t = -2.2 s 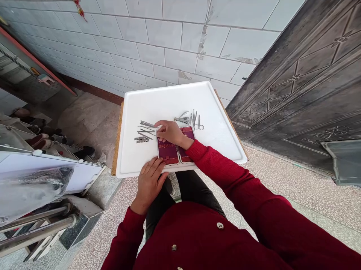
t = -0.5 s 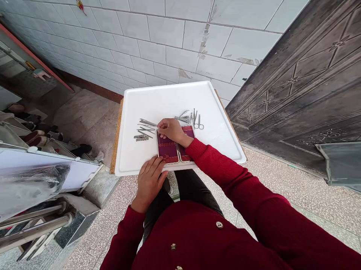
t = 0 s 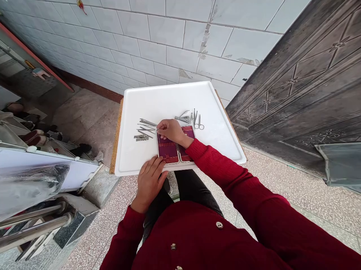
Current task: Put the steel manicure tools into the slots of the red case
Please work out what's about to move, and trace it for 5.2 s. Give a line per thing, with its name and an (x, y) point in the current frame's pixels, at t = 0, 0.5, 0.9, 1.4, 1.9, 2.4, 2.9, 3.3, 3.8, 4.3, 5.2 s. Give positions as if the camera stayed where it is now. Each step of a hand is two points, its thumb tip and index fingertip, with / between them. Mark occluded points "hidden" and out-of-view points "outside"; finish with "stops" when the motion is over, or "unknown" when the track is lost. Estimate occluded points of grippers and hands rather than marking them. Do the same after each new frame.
slim steel manicure pick: (157, 130) (158, 134) (159, 137) (159, 138) stops
steel cuticle pusher: (145, 130) (145, 130) (145, 130) (145, 130) (145, 130) (145, 130) (145, 130) (145, 130) (145, 130) (144, 132) (157, 126)
right hand: (159, 131)/(157, 131) (161, 131)/(159, 134) (160, 133)/(159, 136) (163, 133)/(157, 135) (162, 133)/(158, 135) (162, 133)/(158, 135) (156, 130)/(155, 134) (153, 128)/(152, 132) (153, 130)/(153, 133) (151, 132)/(148, 131) (158, 134)/(154, 121)

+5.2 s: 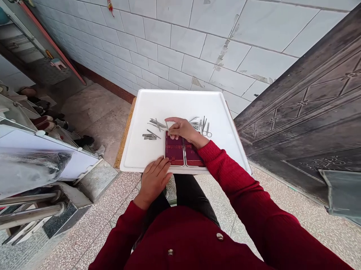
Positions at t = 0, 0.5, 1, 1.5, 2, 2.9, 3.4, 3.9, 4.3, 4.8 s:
steel cuticle pusher: (167, 127) (169, 131) (169, 135) (168, 137) (168, 139) (168, 144) stops
right hand: (167, 134)/(164, 122) (169, 137)/(165, 126) (168, 136)/(166, 128) (169, 136)/(166, 130) (171, 132)/(166, 133) (169, 135)/(167, 137) (170, 135)/(168, 138) (171, 132)/(168, 135) (158, 127)/(162, 128) (162, 126)/(161, 125)

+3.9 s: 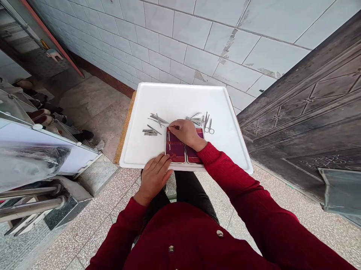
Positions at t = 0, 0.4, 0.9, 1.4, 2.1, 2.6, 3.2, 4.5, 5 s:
thin steel manicure rod: (156, 121) (156, 121) (158, 122) (159, 121) (169, 118) (175, 121) (174, 130) (173, 136) (174, 138)
right hand: (172, 127)/(169, 131) (158, 122)/(162, 123) (162, 121)/(161, 120) (162, 122)/(162, 122) (167, 125)/(169, 122) (169, 124)/(170, 126) (171, 126)/(169, 123) (174, 128)/(167, 129) (174, 129)/(167, 131)

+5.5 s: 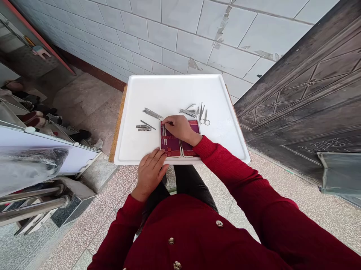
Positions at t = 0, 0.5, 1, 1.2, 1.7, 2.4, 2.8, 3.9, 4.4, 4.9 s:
flat steel nail file: (148, 124) (148, 124) (148, 124) (148, 124) (148, 125) (147, 122) (160, 122) (169, 127) stops
right hand: (167, 124)/(161, 126) (156, 125)/(154, 129) (149, 122)/(145, 121) (148, 124)/(144, 122) (148, 125)/(144, 121) (147, 122)/(147, 123) (161, 122)/(163, 121) (166, 118)/(171, 120) (166, 119)/(171, 122) (165, 122)/(171, 125)

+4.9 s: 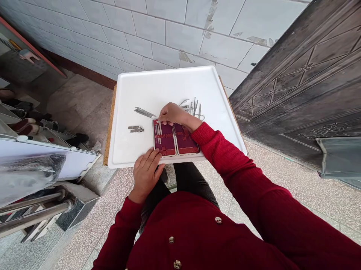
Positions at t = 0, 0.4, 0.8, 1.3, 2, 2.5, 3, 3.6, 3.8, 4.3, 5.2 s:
flat steel nail file: (161, 127) (161, 127) (161, 127) (161, 131) (161, 135) stops
narrow steel nail cleaner: (144, 113) (144, 113) (144, 113) (144, 113) (144, 113) (144, 113) (144, 113) (144, 113) (144, 113) (143, 112) (154, 114)
fine steel needle tool: hidden hidden hidden hidden hidden hidden hidden hidden hidden (141, 114) (141, 122)
right hand: (158, 121)/(163, 124) (159, 122)/(164, 125) (163, 119)/(163, 125) (167, 129)/(158, 128) (167, 131)/(158, 130) (167, 131)/(158, 131) (164, 125)/(158, 126) (148, 113)/(150, 116) (147, 113)/(148, 115) (146, 112)/(144, 112) (155, 122)/(149, 108)

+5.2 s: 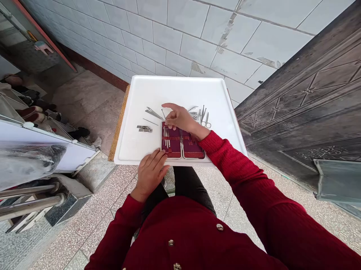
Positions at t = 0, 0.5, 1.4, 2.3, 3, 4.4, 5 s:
narrow steel nail cleaner: (164, 116) (169, 125) (170, 134) (171, 139) stops
fine steel needle tool: (151, 121) (151, 121) (151, 121) (151, 121) hidden (171, 130) (172, 136)
right hand: (165, 123)/(160, 110) (168, 125)/(165, 117) (173, 124)/(167, 125) (165, 123)/(163, 126) unknown

